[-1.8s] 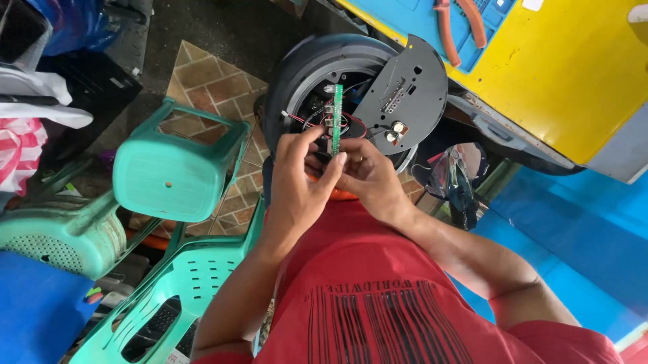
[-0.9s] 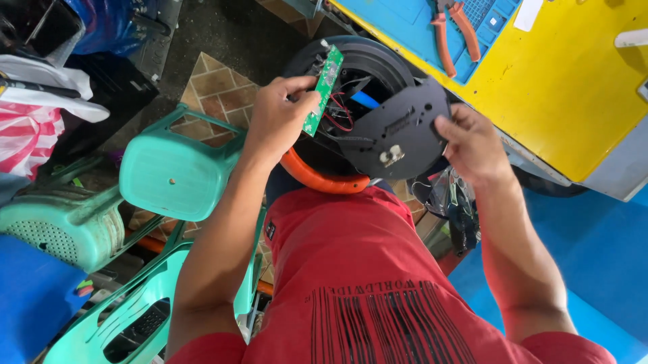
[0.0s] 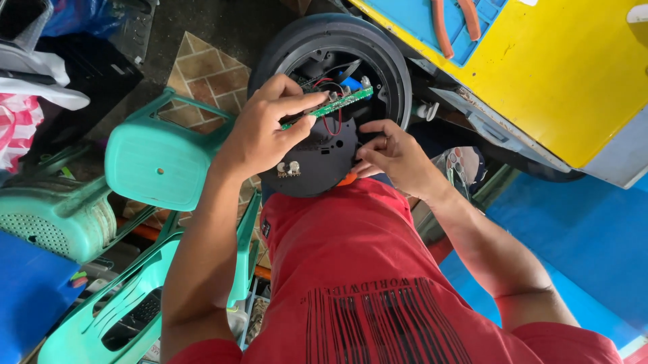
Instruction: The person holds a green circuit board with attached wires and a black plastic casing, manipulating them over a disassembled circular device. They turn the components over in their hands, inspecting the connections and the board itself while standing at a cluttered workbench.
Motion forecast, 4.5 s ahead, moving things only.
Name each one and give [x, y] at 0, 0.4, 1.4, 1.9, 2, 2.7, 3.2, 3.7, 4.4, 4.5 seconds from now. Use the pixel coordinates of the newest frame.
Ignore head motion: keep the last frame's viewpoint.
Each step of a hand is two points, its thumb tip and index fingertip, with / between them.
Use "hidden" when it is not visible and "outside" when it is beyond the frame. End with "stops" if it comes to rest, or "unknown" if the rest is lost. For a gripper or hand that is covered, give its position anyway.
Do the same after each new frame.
green circuit board with wires: [329, 106] [342, 127] [334, 124] [339, 123] [338, 124] [334, 127] [334, 130] [332, 129] stops
black plastic cover panel: [312, 157] [325, 157] stops
left hand: [309, 116]/[329, 92] [320, 139]/[343, 127] [312, 131]/[302, 123] [317, 131]/[298, 133] [319, 133]/[298, 133] [322, 139]/[293, 122] [321, 143]/[293, 120] [321, 142]/[293, 113] [310, 140]/[286, 108] [310, 141]/[287, 111]
right hand: [361, 156]/[359, 129] [381, 107]/[359, 110] [374, 130]/[366, 99] [382, 114]/[367, 95] [383, 113]/[369, 100] [376, 115]/[361, 107] [373, 114]/[360, 106] [370, 118]/[359, 107] [369, 140]/[364, 121] [371, 142]/[365, 122]

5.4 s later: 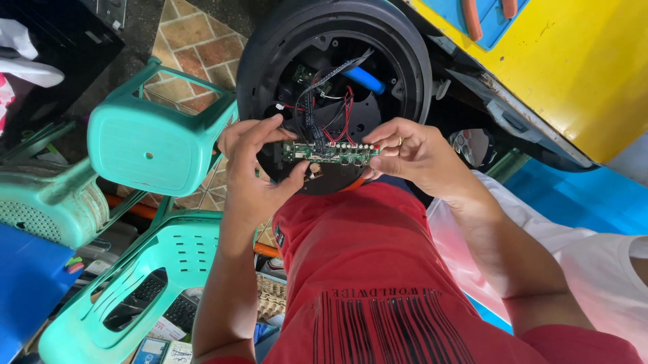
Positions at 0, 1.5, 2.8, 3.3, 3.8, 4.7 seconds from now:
green circuit board with wires: [330, 153] [334, 149] [329, 152] [326, 149] [325, 149] [363, 153]
left hand: [310, 160]/[280, 116] [308, 154]/[279, 111] [296, 151]/[277, 104] [289, 146]/[272, 96] [290, 145]/[259, 89] [322, 188]/[293, 129]
right hand: [372, 167]/[365, 142] [332, 138]/[342, 135] [378, 155]/[372, 150] [373, 145]/[369, 137] [367, 140]/[364, 131] [374, 155]/[367, 129]

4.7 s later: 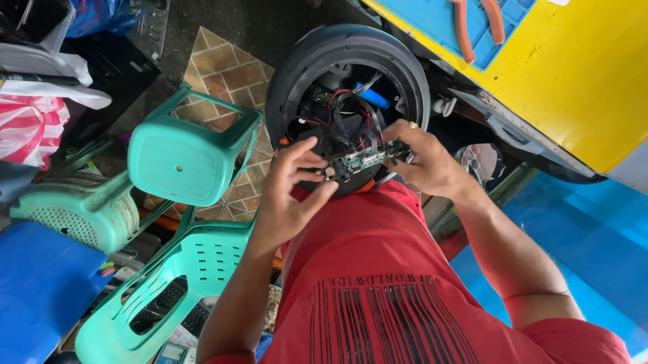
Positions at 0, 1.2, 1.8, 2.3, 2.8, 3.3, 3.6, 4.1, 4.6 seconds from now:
green circuit board with wires: [371, 158] [391, 148] [377, 152] [371, 153] [373, 156] [370, 155] [366, 153] [359, 152] [360, 150]
black plastic cover panel: [334, 157] [336, 171] [293, 148] [284, 134] [296, 152] [331, 168] stops
left hand: [335, 185]/[313, 136] [319, 176]/[313, 164] [284, 138]/[271, 144] [281, 102]/[252, 122] [279, 121]/[264, 100] [257, 121]/[242, 106] [295, 173]/[284, 160] [318, 159]/[308, 143] [339, 164]/[318, 151]
right hand: [380, 160]/[373, 138] [400, 148]/[386, 133] [389, 151]/[377, 134] [384, 156]/[375, 137] [385, 157]/[373, 139] [382, 158]/[373, 140] [376, 158]/[372, 136] stops

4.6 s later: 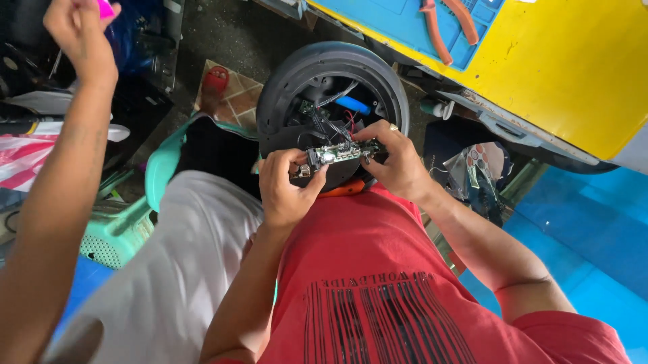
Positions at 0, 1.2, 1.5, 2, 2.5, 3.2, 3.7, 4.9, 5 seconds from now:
green circuit board with wires: [344, 153] [324, 156] [326, 154] [326, 153] [328, 160] [326, 165] stops
left hand: [326, 166]/[305, 156] [314, 152]/[301, 124] [313, 153]/[299, 122] [317, 152]/[306, 120] [322, 154]/[313, 122] [318, 151]/[308, 125] stops
right hand: [362, 158]/[354, 136] [313, 128]/[299, 138] [324, 134]/[312, 130] [323, 141]/[322, 134] [320, 142]/[319, 141] [317, 142]/[317, 146] [314, 139]/[317, 143] [321, 133]/[319, 143] [319, 134]/[315, 141]

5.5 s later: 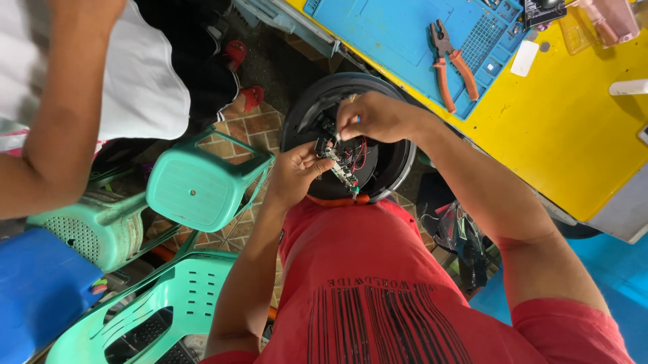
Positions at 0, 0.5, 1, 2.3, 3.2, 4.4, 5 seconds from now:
green circuit board with wires: [339, 169] [346, 168] [352, 168] [359, 176] [375, 173] [369, 170] [347, 183]
black plastic cover panel: [332, 178] [332, 178] [332, 178] [281, 174] [377, 113] hidden hidden
left hand: [335, 161]/[332, 141] [341, 176]/[329, 156] [318, 176]/[309, 154] [273, 184]/[268, 170] [317, 166]/[298, 138] [356, 191]/[345, 162] [336, 195]/[313, 166]
right hand: [340, 133]/[337, 136] [313, 128]/[309, 123] [361, 186]/[359, 154] [384, 176]/[374, 171] [423, 111]/[418, 99] [388, 176]/[382, 156] [373, 193]/[376, 170]

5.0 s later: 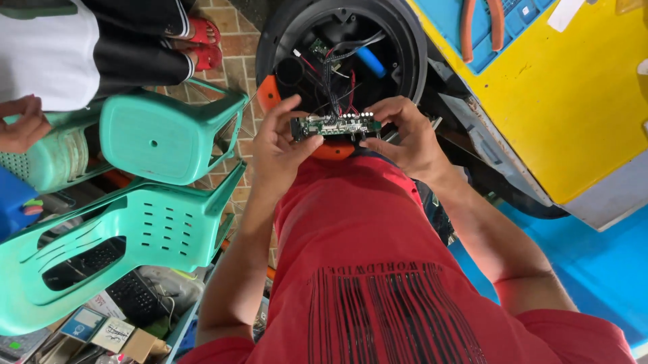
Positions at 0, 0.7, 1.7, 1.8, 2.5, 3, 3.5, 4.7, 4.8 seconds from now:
left hand: [320, 139]/[295, 98] [319, 130]/[303, 108] [322, 130]/[303, 103] [322, 132]/[303, 105] [314, 126]/[299, 104] [310, 124]/[294, 103] [312, 123]/[298, 98] [317, 130]/[307, 103] [318, 130]/[307, 99]
right hand: [364, 143]/[373, 115] [371, 137]/[386, 101] [375, 139]/[387, 102] [375, 140]/[386, 101] [375, 163]/[390, 153] [450, 353]/[441, 341] [337, 225]/[343, 235] [352, 107]/[362, 91] [350, 104]/[333, 96]

